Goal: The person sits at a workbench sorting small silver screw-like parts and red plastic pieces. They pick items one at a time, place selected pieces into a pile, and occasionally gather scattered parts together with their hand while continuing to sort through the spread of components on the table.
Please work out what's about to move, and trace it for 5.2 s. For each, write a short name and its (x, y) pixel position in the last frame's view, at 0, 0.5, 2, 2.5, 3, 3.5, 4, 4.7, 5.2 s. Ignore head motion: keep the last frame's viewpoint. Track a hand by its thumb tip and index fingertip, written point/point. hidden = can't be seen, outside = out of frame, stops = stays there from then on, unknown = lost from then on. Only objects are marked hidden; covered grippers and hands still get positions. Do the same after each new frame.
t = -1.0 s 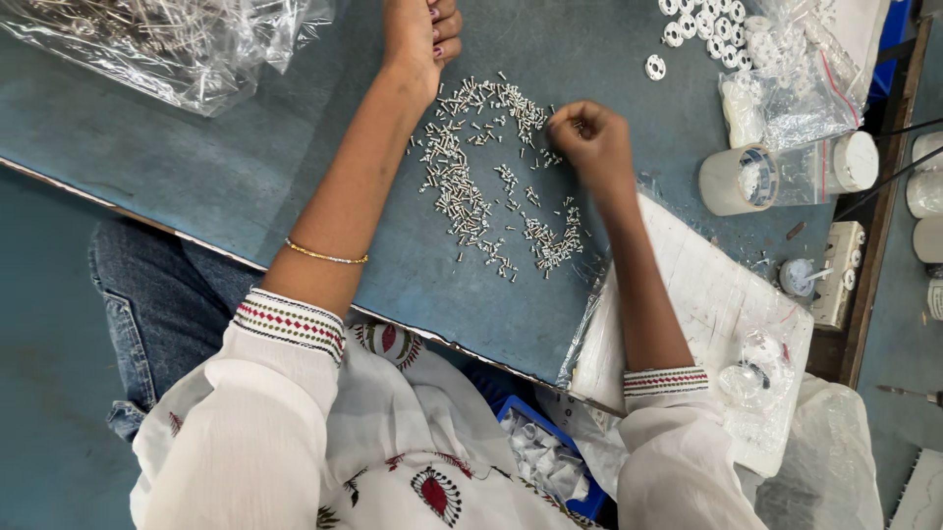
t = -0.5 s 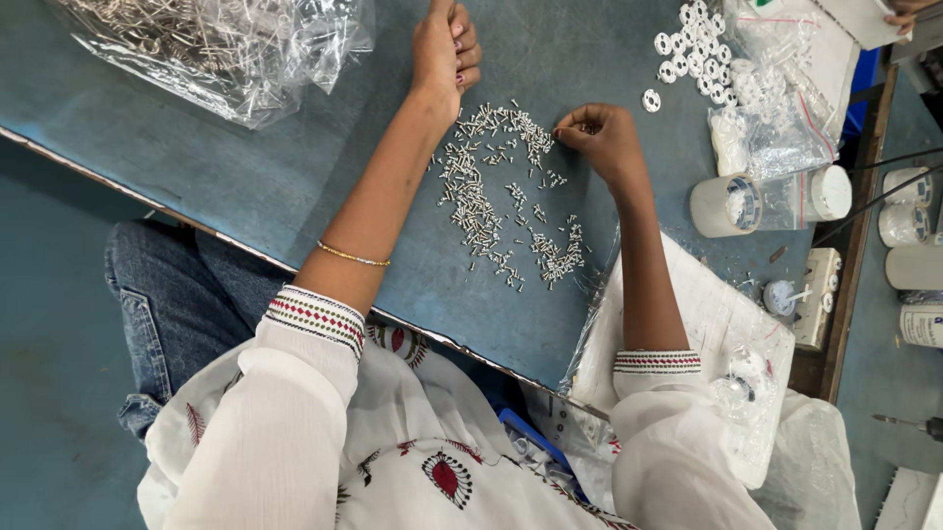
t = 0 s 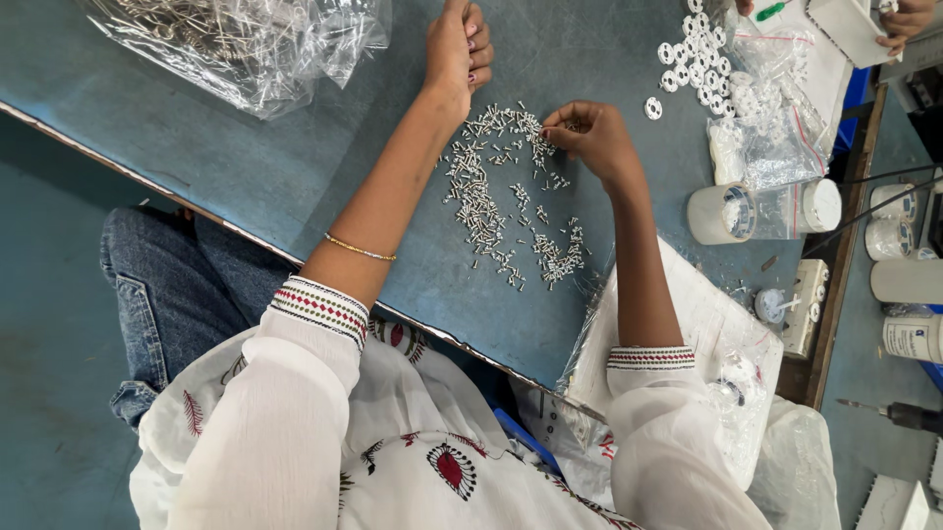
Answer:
handful of small silver screws: hidden hidden (504, 79) (468, 67) (465, 63) (463, 62) (479, 59) (456, 36) (456, 33)
left hand: outside/(463, 33) outside/(464, 31) (511, 37)/(542, 59) outside/(456, 28) outside/(453, 26) outside/(450, 21) (479, 9)/(487, 27) outside/(456, 11) outside/(456, 13)
right hand: (549, 133)/(547, 128) (558, 122)/(557, 127) (547, 73)/(552, 62) (526, 109)/(522, 95) (519, 120)/(524, 113) (496, 109)/(498, 104) (493, 53)/(488, 36) (474, 130)/(476, 123) (472, 136)/(479, 133)

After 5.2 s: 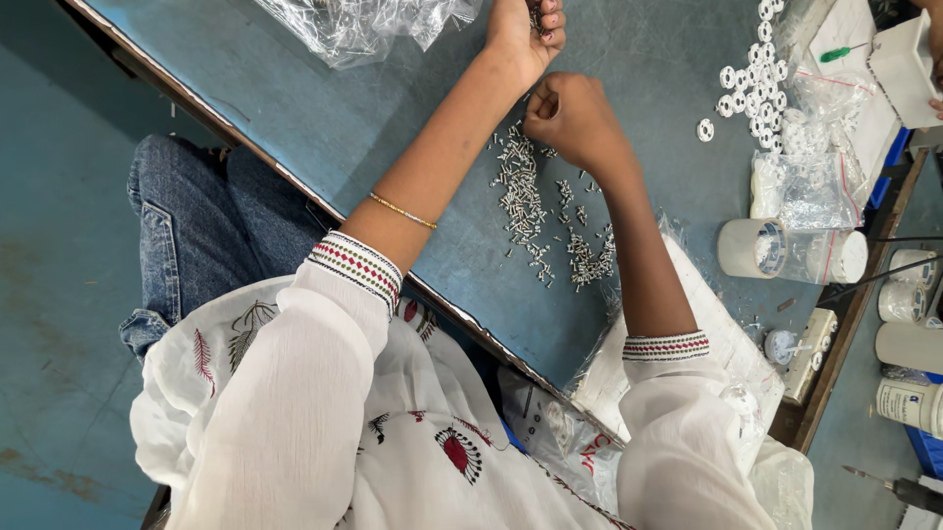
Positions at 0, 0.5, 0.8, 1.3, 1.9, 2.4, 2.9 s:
right hand: (533, 123)/(540, 121) (541, 106)/(540, 97) (525, 103)/(536, 104) (540, 93)/(539, 100) (497, 143)/(500, 135) (505, 193)/(501, 166) (503, 181)/(507, 170)

